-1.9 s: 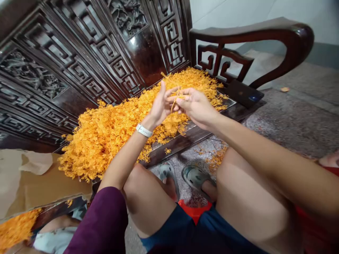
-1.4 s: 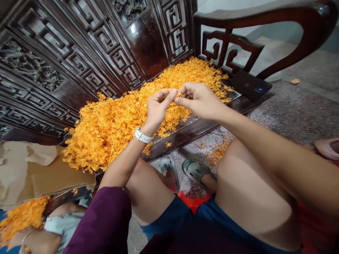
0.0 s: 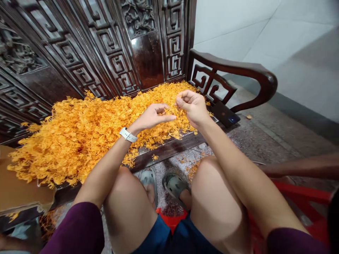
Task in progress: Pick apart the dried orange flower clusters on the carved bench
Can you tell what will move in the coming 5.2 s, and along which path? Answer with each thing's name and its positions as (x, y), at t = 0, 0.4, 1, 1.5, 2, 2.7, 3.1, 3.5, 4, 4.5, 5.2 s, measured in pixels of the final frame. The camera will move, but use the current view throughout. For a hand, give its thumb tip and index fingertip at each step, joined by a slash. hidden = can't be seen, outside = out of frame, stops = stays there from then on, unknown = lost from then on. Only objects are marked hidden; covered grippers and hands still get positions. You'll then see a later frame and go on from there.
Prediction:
orange flower sprig: (169, 111) (160, 113) (153, 105) (163, 115) (142, 99) (144, 106) (137, 104) (149, 112) (148, 111) (123, 104) (143, 97)
small orange floret: hidden hidden hidden hidden (213, 101) (158, 117) (169, 80) hidden hidden hidden hidden
left hand: (177, 115)/(167, 117) (164, 117)/(163, 117) (162, 110)/(159, 108) (172, 122)/(165, 115) (148, 102)/(142, 110) (151, 102)/(148, 107) (146, 102)/(141, 108) (159, 113)/(153, 116) (155, 110)/(150, 114) (130, 101)/(126, 107) (148, 102)/(145, 104)
right hand: (173, 97)/(177, 99) (193, 115)/(203, 117) (180, 98)/(186, 98) (167, 103)/(171, 103) (211, 84)/(211, 94) (157, 123)/(167, 130) (168, 99)/(165, 107) (163, 111)/(171, 116) (160, 120)/(171, 124) (165, 164)/(172, 163) (163, 100)/(162, 113)

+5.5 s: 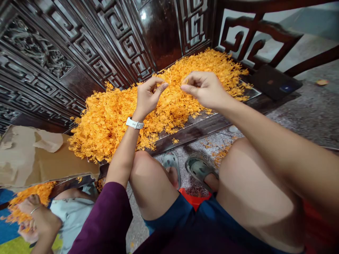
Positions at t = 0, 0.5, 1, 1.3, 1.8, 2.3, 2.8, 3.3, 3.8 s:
orange flower sprig: (162, 83) (160, 85) (158, 92) (151, 93) (169, 94) (148, 78) (172, 89) (154, 74) (168, 89)
left hand: (168, 83)/(164, 87) (167, 83)/(163, 87) (168, 93)/(163, 98) (160, 91)/(154, 96) (179, 96)/(170, 97) (151, 78)/(150, 90) (181, 88)/(172, 94) (158, 74)/(155, 88) (177, 85)/(170, 93)
right hand: (177, 85)/(188, 89) (177, 97)/(191, 96) (226, 43)/(239, 51) (189, 127)/(194, 125) (173, 95)/(179, 95) (195, 125)/(197, 122) (183, 81)/(185, 82) (172, 110)/(183, 111) (169, 99)/(181, 103)

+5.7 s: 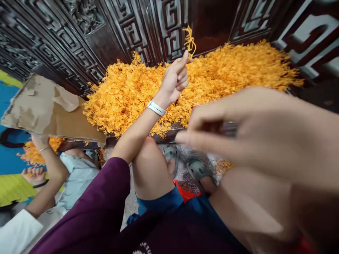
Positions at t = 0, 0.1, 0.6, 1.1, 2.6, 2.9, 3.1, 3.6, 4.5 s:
orange flower sprig: (189, 47) (184, 44) (229, 68) (225, 89) (201, 91) (204, 95) (208, 89) (219, 86) (174, 79)
left hand: (176, 42)/(188, 63) (176, 38)/(189, 60) (191, 65)/(181, 55) (233, 95)/(224, 103) (206, 79)/(198, 90) (208, 82)/(201, 92) (212, 81)/(202, 92) (222, 87)/(213, 88) (182, 80)/(178, 85)

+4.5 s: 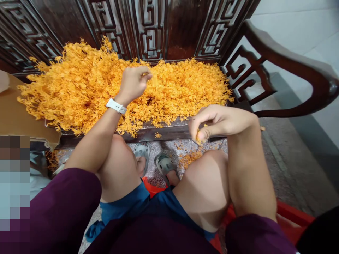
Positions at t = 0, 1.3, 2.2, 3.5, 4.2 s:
orange flower sprig: (148, 76) (175, 95) (168, 83) (182, 88) (177, 93)
left hand: (155, 79)/(152, 83) (176, 97)/(170, 102) (171, 70)/(176, 76) (186, 85)/(177, 92) (177, 80)/(173, 87)
right hand: (200, 140)/(197, 139) (176, 93)/(181, 91) unknown

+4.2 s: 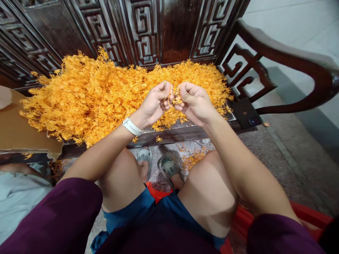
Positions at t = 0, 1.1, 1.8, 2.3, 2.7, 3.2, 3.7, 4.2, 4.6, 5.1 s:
orange flower sprig: (174, 97) (158, 92) (185, 85) (175, 85) (161, 86) (149, 79) (161, 77) (180, 93) (174, 94) (147, 70)
left hand: (173, 85)/(169, 91) (154, 70)/(161, 73) (189, 86)/(183, 87) (175, 76)/(170, 86) (162, 68)/(161, 82) (147, 60)/(152, 71) (159, 62)/(165, 73) (188, 99)/(181, 102) (182, 94)/(178, 99) (154, 73)/(156, 74)
right hand: (177, 83)/(181, 93) (172, 98)/(169, 95) (181, 80)/(187, 88) (178, 90)/(181, 99) (168, 128)/(170, 135) (200, 68)/(202, 86) (169, 95)/(176, 95) (183, 85)/(189, 87) (180, 90)/(187, 92) (182, 116)/(185, 112)

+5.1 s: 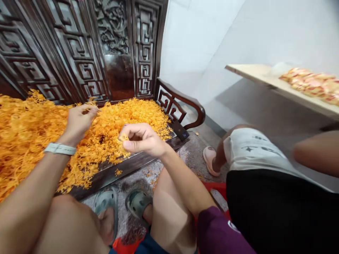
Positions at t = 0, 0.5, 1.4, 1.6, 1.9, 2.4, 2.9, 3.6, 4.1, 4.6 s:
orange flower sprig: (92, 107) (105, 104) (79, 101) (83, 101) (103, 105) (94, 111) (91, 104) (118, 113) (114, 115) (84, 105)
left hand: (101, 109)/(102, 110) (111, 99)/(109, 98) (89, 102)/(84, 103) (98, 104)/(91, 104) (111, 108)/(104, 107) (102, 113)/(91, 108) (91, 107)/(83, 106) (120, 116)/(116, 115) (121, 112)/(112, 118) (100, 105)/(91, 110)
right hand: (122, 145)/(126, 140) (135, 105)/(132, 110) (121, 102)/(125, 108) (121, 106)/(123, 110) (108, 105)/(117, 111) (99, 138)/(109, 139) (124, 109)/(127, 110) (122, 110)/(127, 114) (118, 118)/(125, 122) (89, 172)/(98, 168)

